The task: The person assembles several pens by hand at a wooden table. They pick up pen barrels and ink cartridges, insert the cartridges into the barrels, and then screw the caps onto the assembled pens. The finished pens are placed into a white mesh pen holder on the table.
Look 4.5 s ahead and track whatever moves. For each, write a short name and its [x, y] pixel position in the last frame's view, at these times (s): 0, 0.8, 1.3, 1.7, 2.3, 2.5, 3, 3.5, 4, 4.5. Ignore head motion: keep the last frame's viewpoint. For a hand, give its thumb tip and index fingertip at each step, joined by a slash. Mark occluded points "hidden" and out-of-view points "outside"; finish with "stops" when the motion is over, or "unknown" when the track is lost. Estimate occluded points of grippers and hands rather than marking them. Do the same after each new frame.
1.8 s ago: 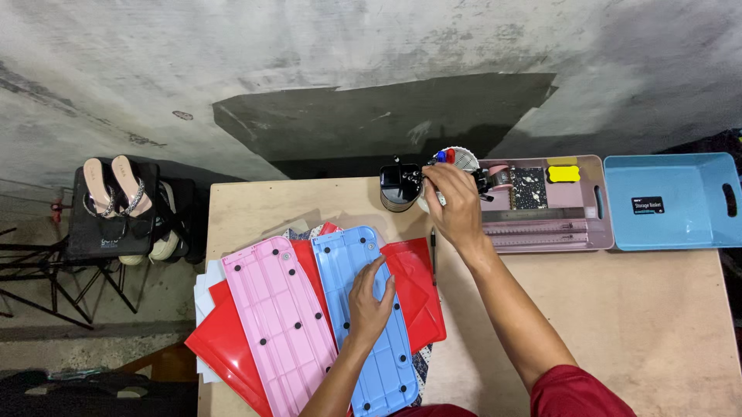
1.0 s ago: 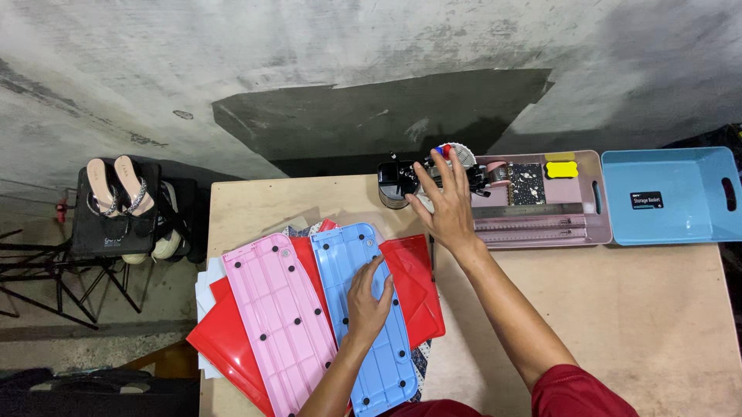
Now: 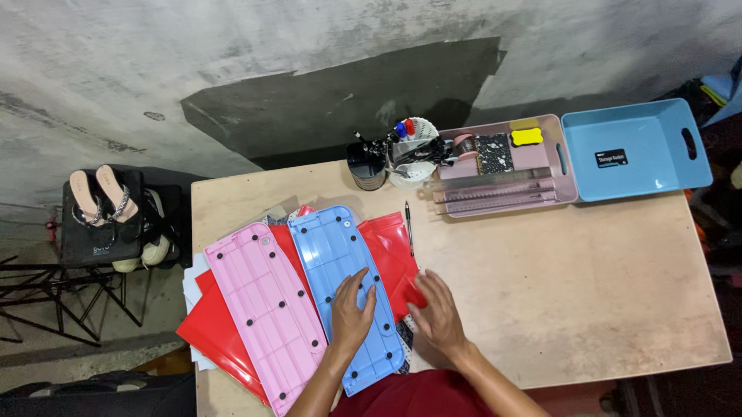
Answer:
black pen with clear barrel: [409, 228] [409, 228] [409, 228] [409, 228] [415, 231] [415, 231] [415, 242] [424, 247] [431, 312] [427, 303]
left hand: [374, 288]/[366, 269] [394, 295]/[391, 278] [406, 260]/[409, 243] [402, 234]/[414, 215] [402, 237]/[414, 217] [403, 236]/[415, 216] [402, 234]/[407, 226] [406, 245]/[411, 236] [409, 315]/[415, 302] [411, 316]/[412, 307]
right hand: [410, 305]/[418, 277] [433, 320]/[444, 296] [437, 296]/[446, 275] [423, 260]/[430, 248] [417, 251]/[420, 246] [418, 249]/[420, 246] [421, 251]/[423, 246] [437, 255]/[438, 250] [449, 319]/[450, 309] [466, 304]/[469, 291]

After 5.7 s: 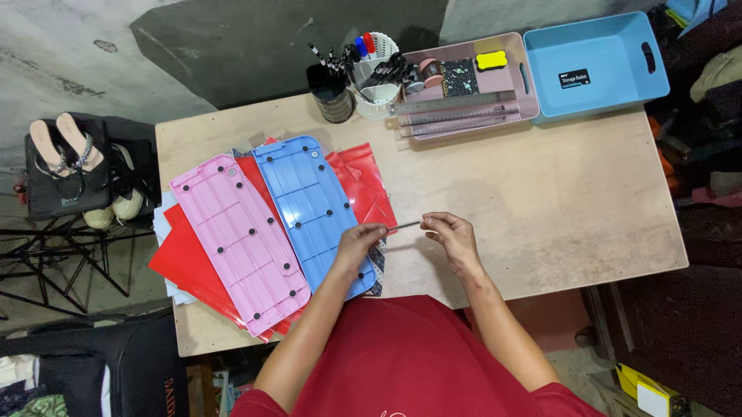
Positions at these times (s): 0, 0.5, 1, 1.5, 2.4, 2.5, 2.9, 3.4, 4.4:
black pen with clear barrel: [398, 228] [394, 210] [387, 207] [392, 204] [393, 140] [392, 137] [391, 97] [382, 61] [364, 53]
left hand: [382, 230]/[386, 228] [383, 211]/[385, 207] [381, 204]/[385, 205] [372, 199]/[375, 196] [361, 145]/[363, 144] [359, 146]/[363, 144] [362, 151]/[366, 145] [355, 168]/[356, 161] [350, 166]/[351, 162]
right hand: [431, 219]/[425, 217] [428, 225]/[424, 220] [418, 227]/[414, 220] [426, 221]/[422, 216] [428, 147]/[429, 135] [426, 142]/[427, 131] [413, 104]/[416, 87] [388, 69]/[386, 55] [367, 62]/[367, 52]

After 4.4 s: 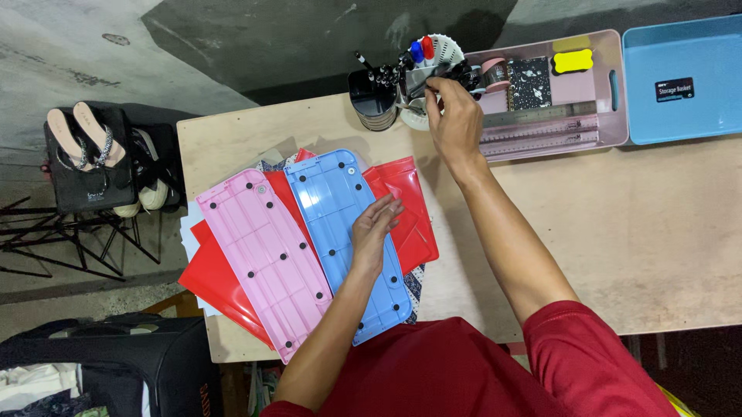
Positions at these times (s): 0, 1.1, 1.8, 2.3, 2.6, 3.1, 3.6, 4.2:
left hand: [393, 207]/[392, 195] [378, 218]/[373, 203] [380, 287]/[372, 265] [416, 340]/[400, 312] [426, 353]/[408, 327] [408, 351]/[389, 328] [356, 317]/[334, 293] [341, 296]/[338, 270]
right hand: [429, 92]/[430, 80] [439, 165]/[447, 141] [442, 310]/[456, 284] [475, 338]/[497, 315] [488, 349]/[511, 326] [479, 349]/[494, 323] [411, 314]/[425, 277] [389, 287]/[384, 260]

